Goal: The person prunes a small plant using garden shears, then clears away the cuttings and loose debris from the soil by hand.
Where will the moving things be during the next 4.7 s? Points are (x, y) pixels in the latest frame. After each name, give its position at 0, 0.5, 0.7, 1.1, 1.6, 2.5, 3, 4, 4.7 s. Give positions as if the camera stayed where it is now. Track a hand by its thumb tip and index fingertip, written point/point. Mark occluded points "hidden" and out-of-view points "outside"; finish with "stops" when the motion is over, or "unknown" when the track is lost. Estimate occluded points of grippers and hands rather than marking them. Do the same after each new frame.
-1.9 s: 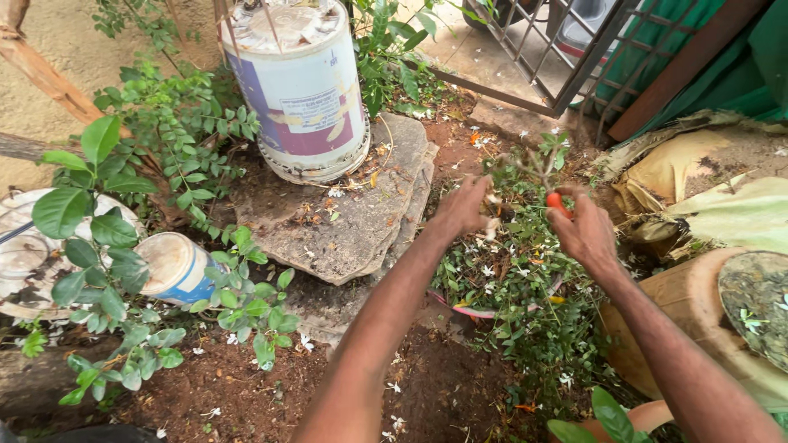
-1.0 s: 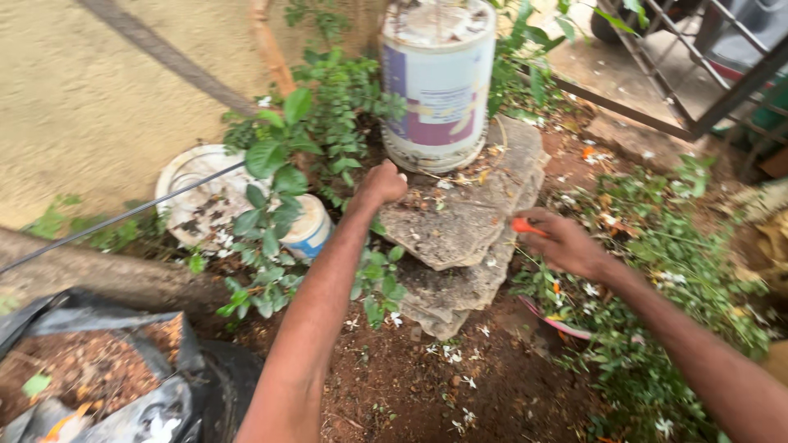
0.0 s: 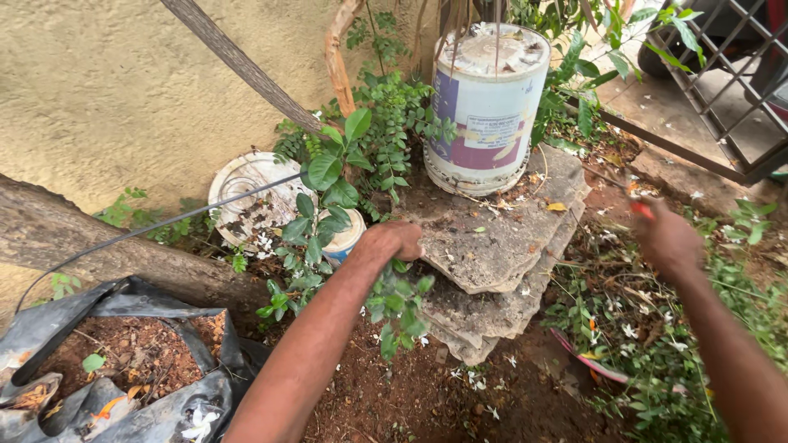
orange-handled hand cultivator: (632, 201) (558, 206) (550, 212) (541, 209) (510, 156) (522, 218) (551, 214) (444, 264) (490, 301)
left hand: (411, 254)/(402, 253) (419, 253)/(408, 256) (421, 249)/(415, 247) (398, 253)/(388, 255) (397, 267)/(390, 267) (390, 256)/(389, 251) (394, 260)/(396, 256) (345, 237)/(347, 224) (314, 232)/(319, 217)
right hand: (639, 216)/(644, 202) (562, 216)/(566, 221) (555, 230)/(553, 217) (527, 223)/(534, 217) (512, 175)/(518, 158) (540, 232)/(523, 218) (575, 231)/(559, 214) (465, 273)/(455, 261) (513, 303)/(497, 293)

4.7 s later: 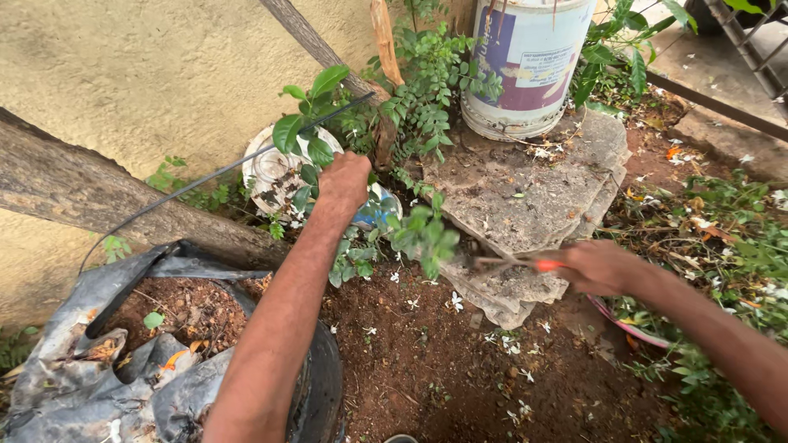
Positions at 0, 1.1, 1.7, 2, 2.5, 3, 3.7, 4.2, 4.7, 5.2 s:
orange-handled hand cultivator: (532, 263) (460, 321) (528, 378) (592, 351) (580, 352) (535, 367) outside stops
left hand: (355, 191)/(359, 176) (381, 188)/(382, 168) (466, 220)/(464, 224) (434, 220)/(434, 223) (438, 231)/(436, 232) (418, 225)/(427, 223) (425, 227)/(422, 224) stops
right hand: (556, 266)/(539, 256) (476, 331)/(471, 316) (565, 395)/(551, 369) (611, 354)/(607, 362) (597, 358)/(615, 371) (552, 380)/(582, 384) (566, 396)/(581, 391) (532, 337)/(555, 315) (494, 360)/(520, 346) (482, 367)/(508, 345)

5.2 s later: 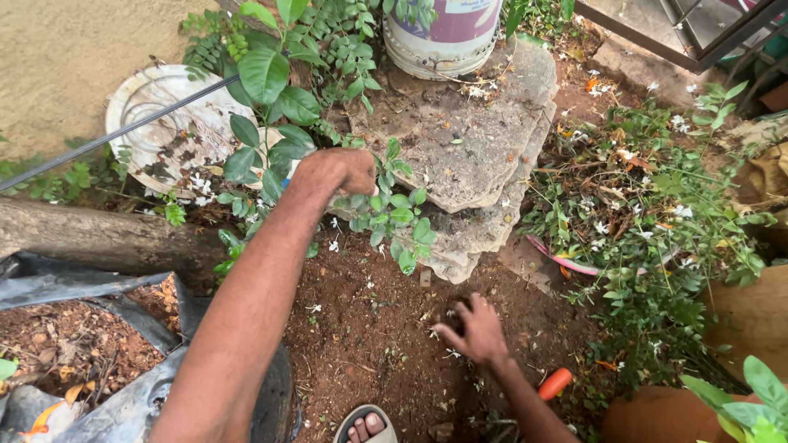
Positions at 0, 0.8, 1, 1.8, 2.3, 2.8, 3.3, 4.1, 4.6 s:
handful of dry leaves and petals: hidden hidden hidden (473, 348) (448, 350) (504, 313) (686, 121) hidden hidden
left hand: (363, 194)/(358, 196) (372, 192)/(363, 195) (372, 192)/(363, 194) (399, 191)/(385, 193) (416, 191)/(396, 195) (417, 194)/(405, 195) (409, 214)/(399, 223) (461, 211)/(458, 203) (576, 80)/(567, 79)
right hand: (437, 329)/(458, 300) (423, 333)/(442, 301) (455, 322)/(454, 309) (467, 358)/(475, 342) (450, 358)/(444, 342) (501, 315)/(487, 303) (658, 141)/(655, 121) (563, 113)/(567, 118) (539, 136)/(538, 122)

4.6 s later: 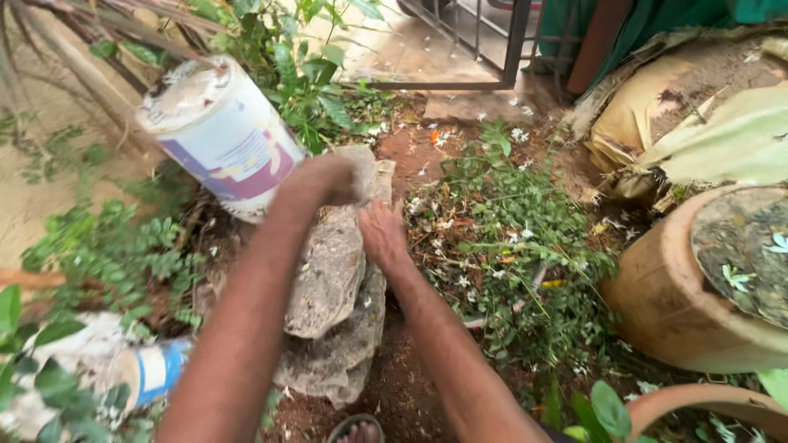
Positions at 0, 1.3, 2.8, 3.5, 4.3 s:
left hand: (345, 199)/(345, 196) (502, 269)/(535, 223) (502, 238)/(508, 218) (512, 233)/(504, 232) (535, 269)/(537, 254)
right hand: (373, 233)/(368, 221) (590, 323)/(620, 324) (635, 214)/(637, 208) (446, 293)/(447, 279) (427, 309)/(434, 315)

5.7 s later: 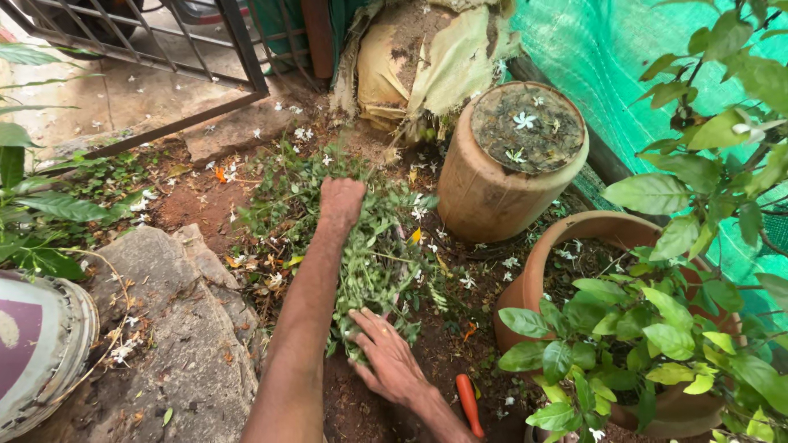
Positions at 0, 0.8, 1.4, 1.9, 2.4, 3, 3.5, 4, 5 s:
orange-handled hand cultivator: (474, 423) (468, 411) (487, 436) (427, 369) (438, 364) (437, 360) (444, 328) (416, 294) (461, 346)
pink-rimmed basin heaped with leafy cuttings: (332, 252) (332, 252) (325, 264) (312, 259) (309, 262) (284, 243) (278, 196) (290, 200) (289, 195)
left hand: (354, 200)/(355, 202) (375, 217)/(386, 194) (358, 289)/(362, 293) (366, 316)/(376, 289) (371, 338)/(392, 308) (351, 285)/(375, 262) (363, 188)/(358, 159) (387, 219)/(391, 185) (328, 231)/(359, 205)
right hand: (357, 366)/(353, 340) (458, 404)/(477, 387) (469, 419)/(479, 411) (449, 382)/(459, 378) (444, 371)/(454, 362) (441, 370)/(450, 353) (455, 355)/(457, 339) (424, 302)/(424, 309) (469, 363)/(470, 372)

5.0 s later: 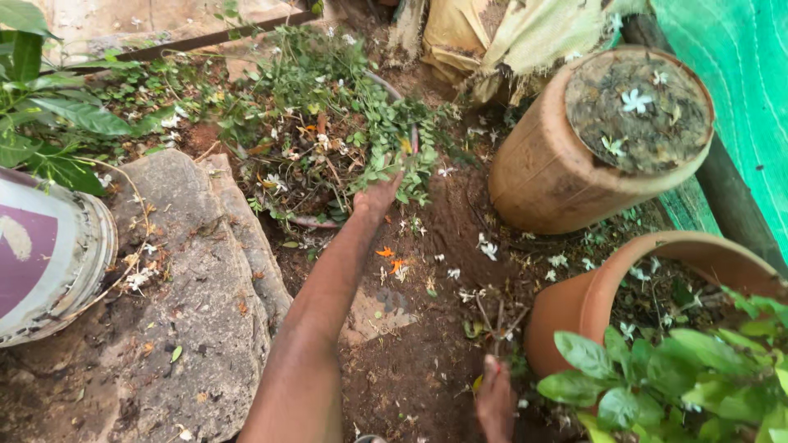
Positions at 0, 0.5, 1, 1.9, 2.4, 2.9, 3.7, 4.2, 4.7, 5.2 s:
orange-handled hand cultivator: (496, 351) (518, 300) (474, 302) (496, 277) (514, 305) (483, 305) (493, 319) (497, 396) (479, 406) (474, 361)
left hand: (365, 188)/(404, 164) (382, 191)/(413, 170) (418, 217)/(419, 190) (418, 207)/(403, 184) (407, 199)/(398, 186) (411, 207)/(407, 191) (406, 195)/(403, 189) (435, 257)/(453, 219) (431, 355)/(454, 299) (414, 289)/(428, 262)
right hand: (493, 360)/(489, 366) (516, 300)/(508, 309) (469, 305)/(463, 314) (485, 285)/(487, 290) (501, 296)/(503, 303) (471, 299)/(472, 306) (482, 317)/(479, 327) (482, 399)/(484, 409) (468, 387)/(465, 390) (458, 351)/(457, 362)

